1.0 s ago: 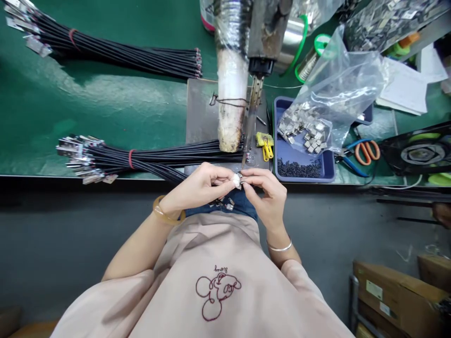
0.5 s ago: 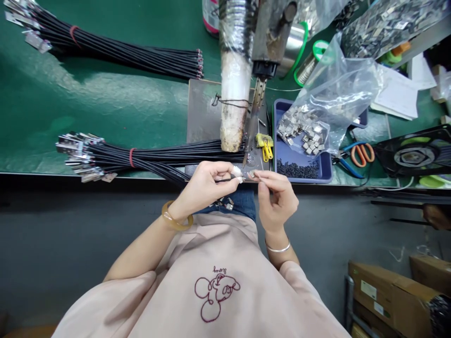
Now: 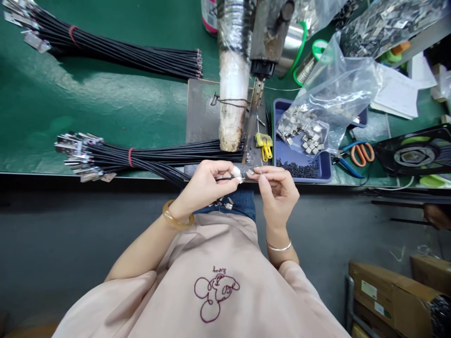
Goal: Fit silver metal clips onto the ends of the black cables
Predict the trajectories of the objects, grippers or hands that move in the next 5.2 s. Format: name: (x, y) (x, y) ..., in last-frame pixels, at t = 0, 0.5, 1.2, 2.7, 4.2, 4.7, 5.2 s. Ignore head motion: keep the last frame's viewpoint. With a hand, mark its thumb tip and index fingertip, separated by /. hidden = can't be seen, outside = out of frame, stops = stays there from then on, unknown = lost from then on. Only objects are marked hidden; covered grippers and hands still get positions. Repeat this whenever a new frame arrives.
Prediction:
black cable: (223, 178) (218, 174) (222, 170) (222, 171) (223, 178) (215, 187) (216, 186)
silver metal clip: (250, 174) (245, 170) (241, 173) (245, 169) (246, 175) (242, 182) (241, 182)
left hand: (240, 182)/(236, 186) (240, 174)/(238, 180) (237, 172)/(234, 179) (238, 173)/(242, 173) (238, 178)/(244, 181) (235, 188)/(230, 196) (233, 182)/(234, 188)
right hand: (259, 178)/(258, 179) (249, 180)/(249, 182) (244, 179)/(242, 183) (247, 175)/(245, 179) (252, 177)/(252, 182) (246, 185)/(243, 187) (241, 185)/(241, 182)

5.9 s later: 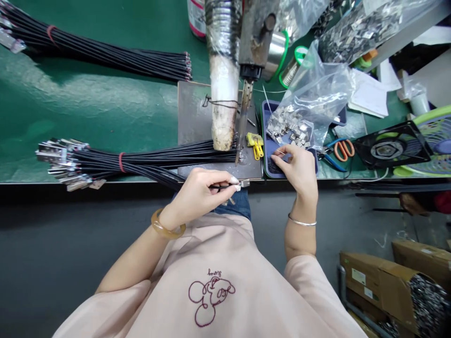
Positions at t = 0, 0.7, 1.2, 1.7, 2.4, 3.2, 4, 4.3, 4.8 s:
black cable: (217, 187) (216, 178) (216, 179) (217, 181) (216, 180) (215, 179) (217, 174) (217, 176) (215, 180)
silver metal clip: (245, 183) (242, 168) (242, 167) (239, 174) (243, 173) (239, 175) (238, 169) (239, 172) (236, 174)
thin solder wire: (271, 113) (275, 117) (257, 132) (252, 126) (256, 128) hidden hidden (251, 122) (268, 118)
left hand: (236, 186)/(237, 189) (231, 177)/(231, 177) (231, 176)/(230, 178) (231, 178)/(228, 182) (232, 180)/(230, 183) (232, 176)/(234, 184) (230, 172)/(235, 175) (232, 173)/(234, 180) (231, 177)/(230, 186)
right hand: (276, 155)/(275, 157) (285, 156)/(286, 157) (260, 172)/(258, 176) (244, 170)/(240, 177) (249, 168)/(250, 164) (246, 176)/(248, 178) (242, 170)/(243, 174) stops

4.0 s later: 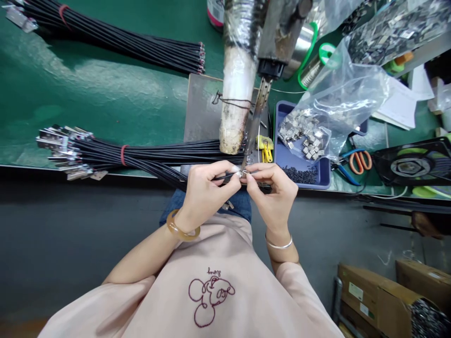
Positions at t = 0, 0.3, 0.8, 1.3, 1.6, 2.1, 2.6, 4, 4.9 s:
bundle of black cables with red band: (138, 156) (138, 156) (138, 156) (138, 156) (138, 158) (137, 160) (136, 164) (133, 164) (147, 139)
black cable: (221, 177) (221, 179) (218, 183) (206, 204) hidden hidden hidden hidden hidden
silver metal clip: hidden hidden hidden hidden hidden hidden (295, 155) (274, 172) (274, 168)
thin solder wire: hidden (264, 125) (283, 121) (295, 119) (301, 117) (297, 120) (282, 122) (271, 133) (270, 128)
left hand: (235, 176)/(240, 180) (236, 178)/(238, 185) (235, 181)/(233, 191) (226, 203)/(233, 203) (218, 164)/(224, 158) (221, 173)/(229, 175) (230, 181)/(235, 183) (210, 173)/(207, 150) (226, 167)/(224, 170)

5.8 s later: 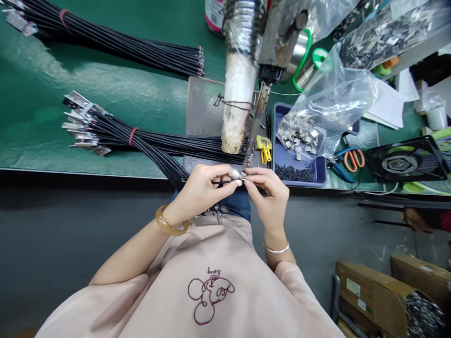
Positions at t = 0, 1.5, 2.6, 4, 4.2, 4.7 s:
black cable: (220, 183) (221, 174) stops
left hand: (237, 182)/(237, 186) (239, 172)/(238, 180) (238, 176)/(241, 182) (238, 178)/(236, 180) (236, 176)/(235, 180) (237, 172)/(238, 175)

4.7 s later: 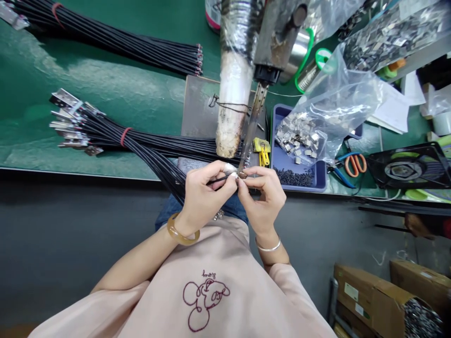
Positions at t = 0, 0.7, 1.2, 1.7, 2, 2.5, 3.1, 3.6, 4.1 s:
black cable: (215, 181) (223, 191) (214, 188) (214, 189) (215, 188) (207, 191) (214, 187) stops
silver metal clip: (240, 176) (243, 187) (242, 183) (239, 183) (240, 180) (240, 194) (243, 181) stops
thin solder wire: hidden hidden hidden hidden hidden (288, 116) (283, 123) (288, 117) (278, 121)
left hand: (232, 176)/(234, 179) (232, 190)/(238, 193) (229, 191)/(227, 194) (228, 189)/(227, 194) (229, 187)/(226, 194) (230, 194)/(231, 196) (233, 186)/(230, 191) stops
right hand: (243, 180)/(241, 186) (247, 180)/(250, 184) (259, 188)/(259, 188) (246, 183)/(246, 188) (241, 184)/(243, 190) (290, 168)/(290, 173) (287, 170)/(288, 172) (286, 173)/(286, 171) (285, 164)/(287, 170)

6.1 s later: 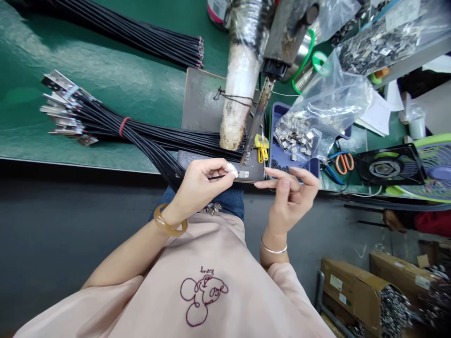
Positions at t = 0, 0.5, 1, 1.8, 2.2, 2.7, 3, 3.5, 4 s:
black cable: hidden hidden hidden hidden hidden (233, 184) (234, 174) (231, 171) (235, 187)
silver metal clip: hidden hidden hidden hidden hidden (288, 154) (295, 163) (281, 163) (265, 172)
thin solder wire: hidden hidden hidden (291, 126) (281, 121) (281, 119) (280, 130) (273, 130) (267, 128)
left hand: (236, 174)/(234, 180) (235, 172)/(234, 177) (233, 171)/(232, 179) (222, 178)/(228, 180) (220, 161)/(223, 164) (226, 175)/(227, 181) (231, 170)/(233, 175) (226, 171)/(230, 174) (231, 183)/(236, 186)
right hand: (281, 179)/(284, 174) (247, 176)/(248, 179) (246, 176)/(246, 179) (312, 166)/(315, 166) (287, 158)/(289, 162) (287, 156)/(289, 161) (293, 161)/(300, 168) (286, 167)/(286, 168) (269, 181)/(269, 181)

